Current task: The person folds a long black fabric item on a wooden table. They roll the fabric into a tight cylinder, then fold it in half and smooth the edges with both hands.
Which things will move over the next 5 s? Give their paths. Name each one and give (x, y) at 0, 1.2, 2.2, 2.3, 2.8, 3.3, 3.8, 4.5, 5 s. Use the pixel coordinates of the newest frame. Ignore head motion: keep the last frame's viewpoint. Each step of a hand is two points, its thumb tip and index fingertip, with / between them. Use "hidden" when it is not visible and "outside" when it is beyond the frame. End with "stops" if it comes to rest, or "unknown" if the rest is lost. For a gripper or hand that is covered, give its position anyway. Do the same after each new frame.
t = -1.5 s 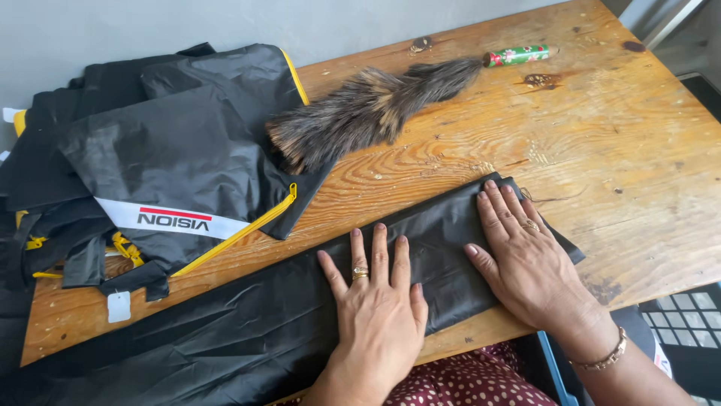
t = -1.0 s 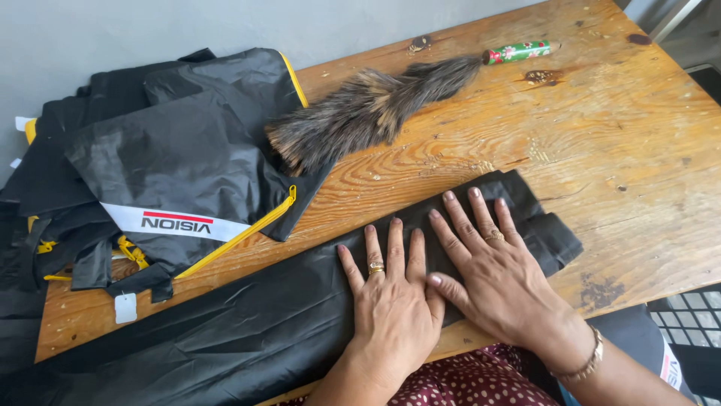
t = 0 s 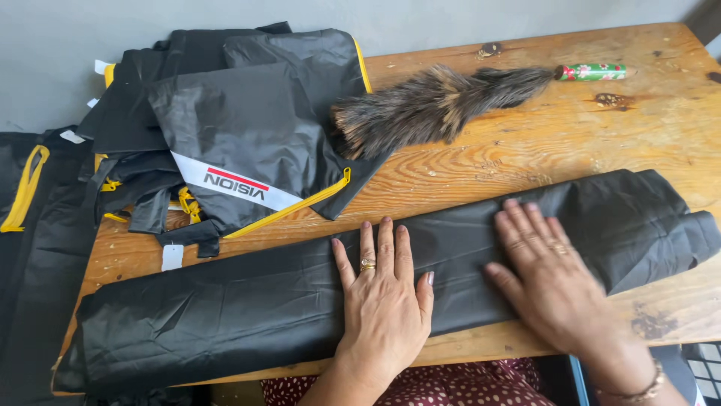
long black folded fabric: (383, 276) (376, 277) (384, 259) (383, 258) (387, 256) (411, 252) (402, 252) (376, 269) (343, 281)
left hand: (431, 275)/(401, 228) (460, 276)/(419, 221) (481, 186)/(447, 184) (480, 177)/(452, 178) (495, 175)/(467, 171) (515, 197)/(477, 168) (527, 230)/(519, 200) (464, 193)/(455, 189) (417, 147)/(436, 152)
right hand: (490, 272)/(499, 215) (538, 284)/(517, 247) (528, 273)/(534, 230) (531, 270)/(556, 253) (563, 271)/(563, 231) (554, 254)/(573, 210) (548, 257)/(598, 208) (531, 282)/(527, 244) (471, 318)/(478, 230)

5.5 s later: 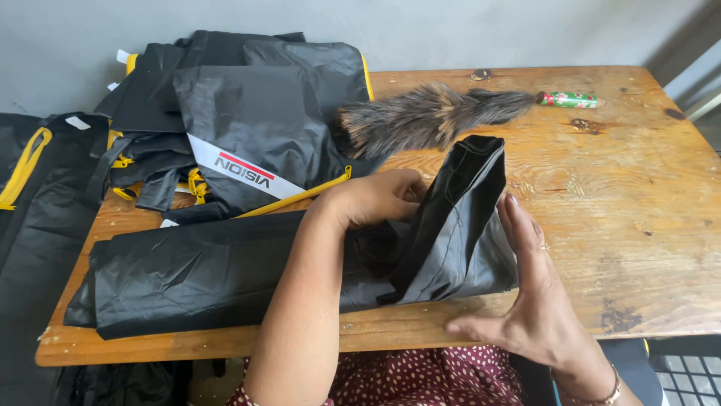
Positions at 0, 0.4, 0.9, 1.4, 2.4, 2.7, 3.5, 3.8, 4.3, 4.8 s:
long black folded fabric: (344, 262) (344, 263) (343, 258) (345, 259) (330, 266) (330, 260) (314, 250) (305, 256) stops
left hand: (427, 215)/(426, 208) (417, 211)/(428, 201) (406, 216)/(425, 204) (411, 217)/(422, 204) (401, 231)/(389, 213) (384, 215)/(382, 199) (546, 266)/(496, 195) (512, 270)/(434, 197) (455, 248)/(399, 201) (455, 259)/(395, 202)
right hand: (452, 330)/(515, 203) (495, 216)/(472, 149) (469, 189)/(434, 162) (439, 231)/(439, 226) (400, 226)/(416, 221) (421, 191)/(420, 200) (405, 195)/(430, 182) (411, 213)/(420, 193) (407, 208)/(424, 200) (418, 188)/(434, 197)

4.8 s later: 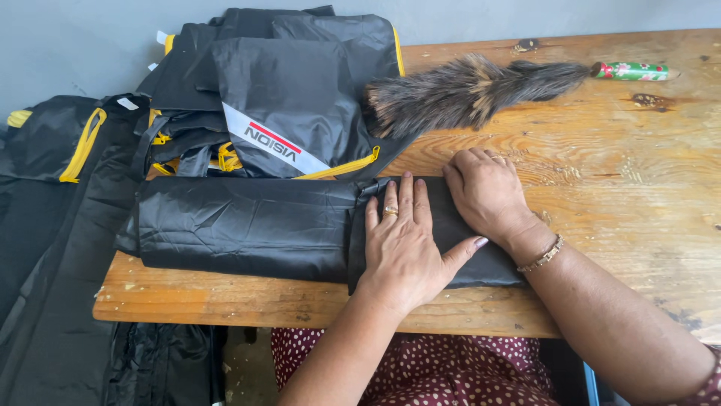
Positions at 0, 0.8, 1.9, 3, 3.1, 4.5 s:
long black folded fabric: (324, 231) (312, 230) (320, 231) (318, 229) (317, 229) (339, 237)
left hand: (480, 242)/(418, 181) (453, 238)/(407, 185) (464, 226)/(408, 187) (419, 281)/(417, 209) (419, 278)/(418, 207) (418, 256)/(438, 233)
right hand: (445, 167)/(461, 177) (413, 213)/(413, 171) (453, 158)/(469, 174) (494, 281)/(486, 213) (499, 270)/(488, 214) (545, 289)/(511, 252)

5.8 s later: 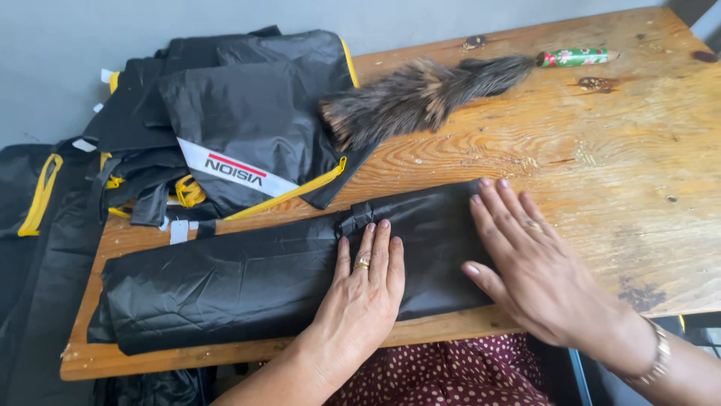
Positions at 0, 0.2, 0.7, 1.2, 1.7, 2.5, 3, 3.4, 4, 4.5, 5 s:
long black folded fabric: (310, 271) (302, 271) (300, 268) (306, 268) (308, 264) (305, 267) (305, 268) (303, 263) (294, 264) stops
left hand: (387, 279)/(397, 241) (387, 279)/(396, 240) (360, 284)/(364, 236) (332, 286)/(337, 236) (580, 309)/(518, 215) (374, 242)/(340, 204) (515, 282)/(452, 207) (448, 262)/(410, 208) (435, 259)/(402, 207) (435, 262)/(395, 207) (434, 260)/(396, 211)
right hand: (466, 270)/(470, 203) (436, 268)/(446, 200) (434, 271)/(446, 202) (434, 273)/(446, 203) (438, 278)/(444, 207) (424, 280)/(442, 209) (445, 274)/(435, 213) (443, 271)/(443, 207) (398, 197)/(412, 197) (384, 187)/(405, 208) (385, 211)/(397, 209)

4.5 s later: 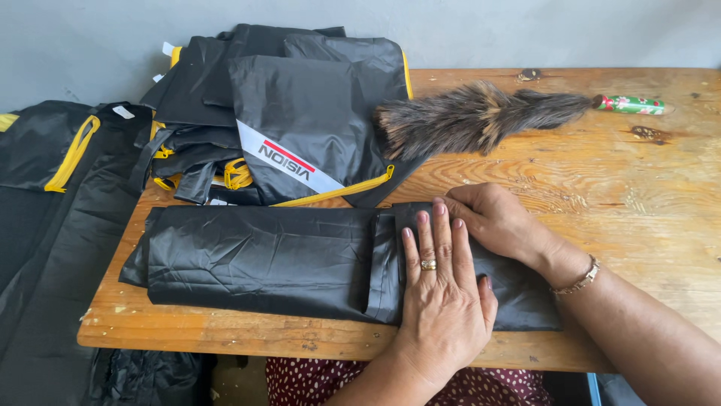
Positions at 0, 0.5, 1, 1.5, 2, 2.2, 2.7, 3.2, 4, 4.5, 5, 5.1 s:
left hand: (489, 284)/(459, 222) (488, 282)/(461, 226) (484, 281)/(459, 221) (486, 281)/(462, 219) (481, 273)/(448, 218) (478, 276)/(450, 219) (466, 216)/(456, 212) (475, 223)/(433, 218) (467, 219)/(422, 214) (446, 212)/(414, 213) (438, 216)/(414, 211) (443, 218)/(422, 211)
right hand: (439, 200)/(456, 225) (439, 225)/(453, 225) (390, 214)/(418, 227) (374, 194)/(416, 205) (471, 280)/(482, 212) (471, 298)/(483, 228) (454, 295)/(477, 229) (505, 247)/(504, 204) (489, 185)/(502, 206) (490, 189)/(506, 209) (494, 184)/(510, 202) (502, 184)/(520, 199)

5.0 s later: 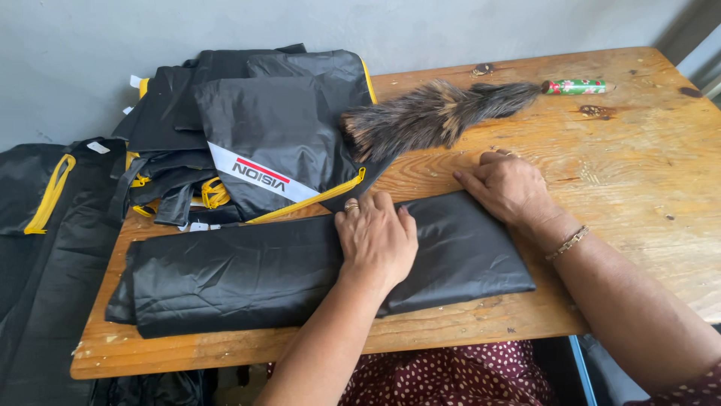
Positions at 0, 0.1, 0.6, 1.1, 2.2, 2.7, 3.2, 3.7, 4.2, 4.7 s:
long black folded fabric: (321, 266) (328, 266) (326, 264) (312, 283) (323, 274) (322, 273) (325, 279) stops
left hand: (406, 210)/(384, 208) (411, 211)/(392, 208) (410, 216)/(392, 206) (427, 232)/(404, 215) (410, 291)/(424, 265) (401, 291)/(419, 267) (396, 291)/(412, 269) (398, 293)/(410, 273) (497, 268)/(457, 206) (521, 253)/(452, 199)
right hand: (457, 174)/(475, 190) (463, 173)/(484, 186) (450, 246)/(441, 203) (449, 253)/(436, 206) (450, 254)/(439, 207) (449, 255)/(440, 204) (431, 286)/(429, 225) (403, 279)/(405, 217) (450, 277)/(449, 214) (454, 277)/(447, 221)

